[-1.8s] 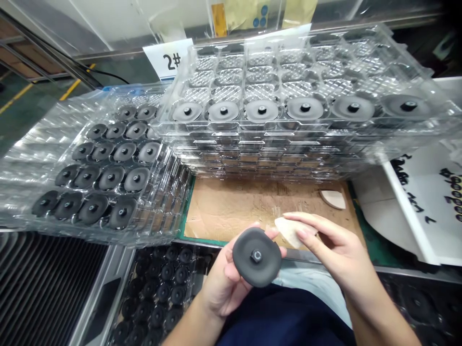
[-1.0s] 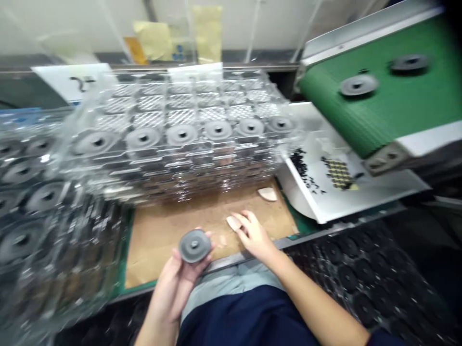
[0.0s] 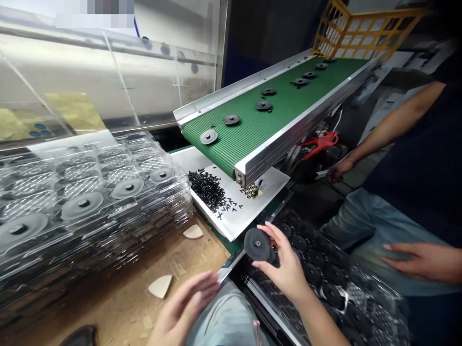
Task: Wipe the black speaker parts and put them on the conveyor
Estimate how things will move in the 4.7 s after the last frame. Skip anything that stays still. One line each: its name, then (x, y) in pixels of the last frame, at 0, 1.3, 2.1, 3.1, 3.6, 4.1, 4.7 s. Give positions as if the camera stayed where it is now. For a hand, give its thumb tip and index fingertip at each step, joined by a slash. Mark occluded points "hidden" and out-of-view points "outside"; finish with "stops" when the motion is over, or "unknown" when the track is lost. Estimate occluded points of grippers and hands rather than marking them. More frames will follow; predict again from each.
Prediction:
black oval speaker part: (258, 244) (251, 234) (295, 208) (318, 204) (289, 214) (184, 271) (189, 260)
black oval speaker part: (209, 137) (209, 137) (209, 137) (209, 137) (209, 137) (198, 149) (205, 169)
left hand: (199, 293)/(208, 278) (236, 279)/(251, 280) (288, 207)/(303, 202) (313, 195)/(322, 197) (279, 209)/(286, 214) (178, 257)/(186, 267) (180, 257)/(187, 249)
right hand: (256, 260)/(267, 226) (269, 237)/(236, 237) (313, 206)/(299, 187) (322, 198)/(308, 186) (302, 206)/(290, 191) (205, 164)/(193, 148) (206, 179)/(200, 167)

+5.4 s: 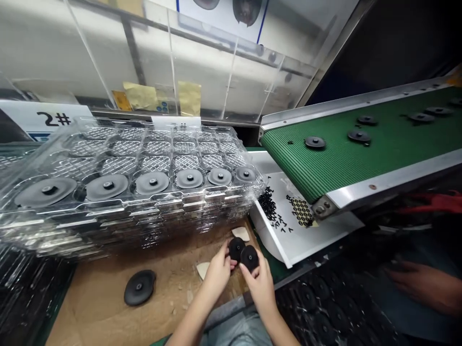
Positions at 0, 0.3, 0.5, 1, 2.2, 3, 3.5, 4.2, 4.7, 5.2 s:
cream wedge sponge: (203, 270) (203, 270) (203, 270) (203, 270) (203, 270) (203, 270) (203, 270) (202, 276) (191, 300) (134, 329)
black oval speaker part: (249, 258) (241, 253) (252, 254) (253, 250) hidden (259, 260) stops
black oval speaker part: (315, 143) (315, 143) (315, 143) (315, 143) (235, 297) (239, 287) (200, 313) outside outside (162, 344)
left hand: (229, 256)/(232, 240) (237, 262)/(239, 249) (248, 264)/(247, 249) (250, 258)/(244, 240) (210, 256)/(242, 259) unknown
right hand: (244, 263)/(253, 249) (241, 261)/(245, 242) (248, 262)/(255, 244) (253, 281)/(259, 257) (237, 334)/(216, 275) (233, 338)/(222, 263) unknown

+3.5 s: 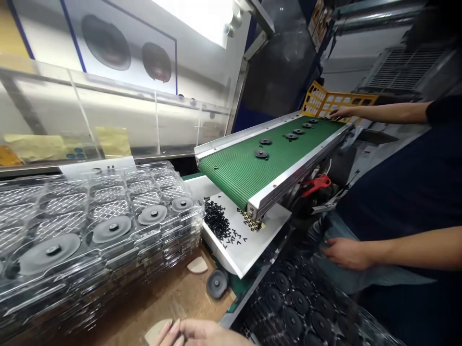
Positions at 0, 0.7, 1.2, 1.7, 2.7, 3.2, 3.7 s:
cream wedge sponge: (157, 333) outside outside outside hidden hidden outside

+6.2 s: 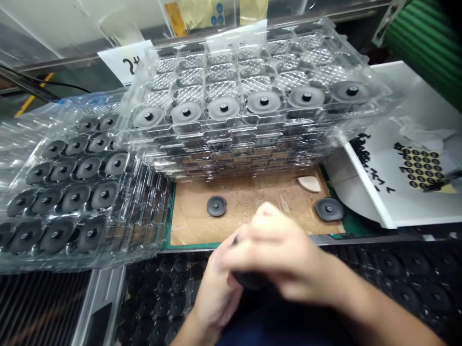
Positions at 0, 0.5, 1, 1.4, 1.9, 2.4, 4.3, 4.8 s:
cream wedge sponge: hidden (270, 218) (226, 233) (237, 222) (248, 212) (264, 231) (271, 241) (237, 226)
black oval speaker part: (250, 275) (244, 250) (231, 255) (245, 257) (238, 263) (232, 252) (237, 249) (249, 257)
left hand: (251, 264)/(249, 231) (244, 256)/(243, 224) (244, 254)/(246, 225) (250, 255)/(252, 226) (236, 264)/(247, 238) (207, 258)/(237, 227) (218, 259)/(243, 224) (247, 257)/(251, 234)
right hand: (249, 256)/(224, 268) (268, 221)/(260, 214) (243, 244)/(227, 232) (262, 244)/(244, 245) (257, 213)/(240, 203) (266, 233)/(262, 227) (270, 238)/(263, 233) (245, 245)/(229, 249)

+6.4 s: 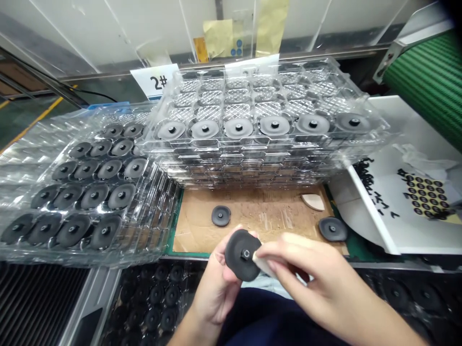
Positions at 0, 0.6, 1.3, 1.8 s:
cream wedge sponge: (263, 263) (266, 237) (267, 222) (267, 222)
black oval speaker part: (245, 255) (256, 271) (244, 252) (244, 242)
left hand: (234, 275)/(243, 228) (247, 270)/(260, 239) (219, 251)/(248, 231) (253, 265)/(221, 224)
right hand: (268, 264)/(252, 264) (262, 243)/(241, 243) (279, 225)/(270, 219) (280, 233)/(271, 229)

